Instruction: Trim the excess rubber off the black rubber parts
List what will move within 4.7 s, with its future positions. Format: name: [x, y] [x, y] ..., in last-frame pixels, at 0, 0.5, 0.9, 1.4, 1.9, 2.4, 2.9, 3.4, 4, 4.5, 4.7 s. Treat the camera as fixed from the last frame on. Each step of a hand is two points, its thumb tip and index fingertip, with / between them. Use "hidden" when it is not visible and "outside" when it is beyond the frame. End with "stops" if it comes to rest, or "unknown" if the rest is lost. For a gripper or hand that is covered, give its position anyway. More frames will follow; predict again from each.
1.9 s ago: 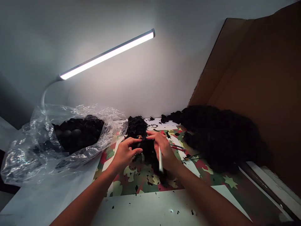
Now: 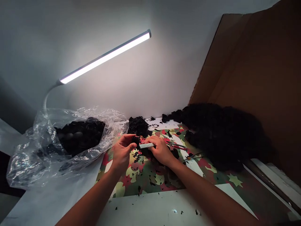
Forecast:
long white trimming tool: [147, 146] [166, 149] [165, 158] [165, 155] [164, 155] [165, 142] [170, 136] [152, 163] [152, 159] [153, 156] [152, 161]
black molded rubber sheet: [144, 148] [148, 151] [145, 150] [145, 150] [145, 150] [154, 152] [157, 152] [145, 148] [149, 152] [149, 149] [149, 148]
left hand: [138, 142]/[135, 136] [143, 146]/[141, 139] [142, 145]/[139, 138] [143, 148]/[140, 140] [143, 147]/[140, 141] [140, 144]/[138, 138] [136, 142]/[138, 136] [137, 140]/[135, 143] [146, 151]/[147, 143] [144, 152]/[147, 150] [148, 153]/[149, 152]
right hand: [147, 142]/[144, 145] [151, 143]/[151, 142] [148, 149]/[150, 150] [149, 146]/[151, 150] [147, 148]/[149, 151] [161, 136]/[159, 138] [167, 132]/[166, 134] [146, 148]/[143, 143] [149, 145]/[148, 148] [146, 149]/[150, 151] [148, 151]/[152, 153]

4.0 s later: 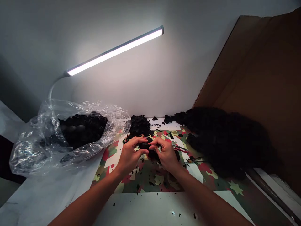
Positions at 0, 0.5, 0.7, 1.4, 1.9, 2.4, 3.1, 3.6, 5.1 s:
long white trimming tool: [154, 159] [155, 156] [154, 161] [163, 150] [170, 142] [170, 141] [178, 148] [174, 157] [181, 151]
left hand: [148, 150]/[149, 142] [146, 151]/[149, 149] [149, 152]/[151, 151] [149, 149]/[146, 144] [144, 145]/[144, 139] [149, 149]/[146, 144] [146, 145]/[145, 145] [145, 147]/[145, 146] [147, 145]/[146, 141]
right hand: [151, 145]/[150, 148] [148, 148]/[153, 151] [150, 150]/[154, 153] [154, 139]/[155, 147] [151, 143]/[153, 149] [151, 143]/[154, 150] [154, 146]/[154, 146] [152, 150]/[152, 152] [158, 138]/[156, 143]

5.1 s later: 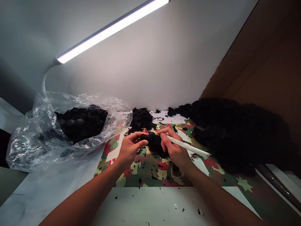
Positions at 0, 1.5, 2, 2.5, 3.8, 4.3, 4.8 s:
long white trimming tool: [186, 146] [177, 162] [181, 161] [176, 151] [169, 152] [167, 153] [168, 143]
black molded rubber sheet: hidden hidden hidden [75, 119] [146, 144] [146, 144] [153, 145]
left hand: [149, 140]/[148, 135] [151, 144]/[148, 135] [150, 144]/[148, 135] [83, 113]/[88, 108] [149, 140]/[147, 135] [151, 143]/[146, 138] [150, 147]/[149, 140]
right hand: [161, 133]/[158, 137] [153, 140]/[157, 153] [154, 139]/[161, 155] [166, 129]/[161, 131] [152, 142]/[154, 144] [151, 143]/[152, 147] [160, 133]/[159, 137]

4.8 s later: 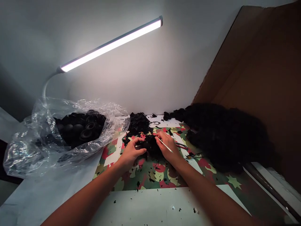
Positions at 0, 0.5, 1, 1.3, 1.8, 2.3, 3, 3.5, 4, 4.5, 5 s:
long white trimming tool: [165, 145] [175, 153] [156, 157] [156, 155] [153, 157] [153, 156] [155, 152] [170, 157] [168, 158] [170, 145] [173, 144]
black molded rubber sheet: [151, 148] [149, 145] [147, 145] [147, 145] [147, 151] [148, 153] [145, 147] [146, 149] [145, 150] [152, 148] [151, 149]
left hand: [148, 150]/[146, 143] [145, 146]/[144, 139] [146, 146]/[140, 146] [146, 149]/[148, 139] [149, 152]/[150, 148] [149, 151]/[151, 149] [141, 139]/[138, 135] [144, 141]/[142, 136] [145, 143]/[144, 137] [146, 146]/[146, 139] [143, 141]/[144, 135]
right hand: [157, 136]/[157, 140] [159, 135]/[154, 133] [148, 144]/[149, 144] [150, 144]/[152, 148] [153, 147]/[149, 151] [153, 147]/[153, 150] [153, 138]/[151, 138] [151, 145]/[152, 147] [149, 147]/[149, 150] [160, 135]/[159, 138] [158, 136]/[154, 136]

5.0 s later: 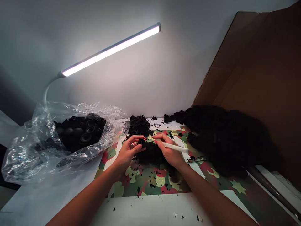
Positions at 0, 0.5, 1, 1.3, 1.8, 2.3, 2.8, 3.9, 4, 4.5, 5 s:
long white trimming tool: [174, 147] [147, 160] [147, 179] [147, 177] [164, 148] [166, 142] [177, 155] [157, 175] [161, 165] [178, 154] [171, 166]
black molded rubber sheet: [151, 153] [152, 158] [154, 165] [147, 172] [148, 172] [148, 172] [147, 172] [146, 174] [148, 173] [149, 172] [147, 174]
left hand: [143, 144]/[144, 138] [149, 151]/[147, 144] [137, 136]/[136, 137] [134, 134]/[136, 135] [151, 154]/[147, 141] [146, 148]/[145, 145] [147, 151]/[148, 148] [146, 151]/[146, 152] [148, 154]/[148, 153] [148, 153]/[148, 151] [146, 154]/[145, 156]
right hand: [158, 139]/[154, 140] [149, 148]/[153, 155] [142, 159]/[149, 168] [139, 161]/[140, 157] [149, 147]/[150, 154] [149, 148]/[152, 157] [153, 150]/[152, 149] [149, 152]/[145, 156] [153, 146]/[149, 149] [155, 147]/[157, 152] [152, 157]/[151, 160]

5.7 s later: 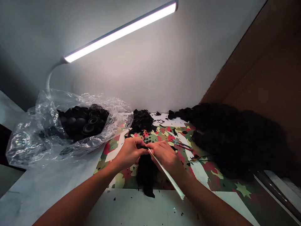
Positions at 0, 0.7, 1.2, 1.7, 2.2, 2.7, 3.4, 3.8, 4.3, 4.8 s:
long white trimming tool: [166, 174] [182, 158] [179, 163] [186, 156] [181, 159] [178, 157] [171, 166] [181, 154] [191, 154] [182, 161]
left hand: [150, 152]/[146, 153] [150, 146]/[150, 147] [148, 147]/[148, 149] [148, 146]/[149, 146] [147, 145]/[148, 147] [152, 147]/[150, 145] [152, 149]/[151, 144] [152, 148]/[149, 145] [150, 146]/[148, 146] [150, 145]/[148, 146]
right hand: [152, 151]/[146, 151] [157, 149]/[159, 155] [155, 151]/[155, 156] [159, 146]/[161, 152] [156, 150]/[157, 155] [158, 143]/[157, 145] [154, 144]/[154, 150] [157, 142]/[160, 151] [165, 138]/[160, 136] [157, 149]/[156, 153]

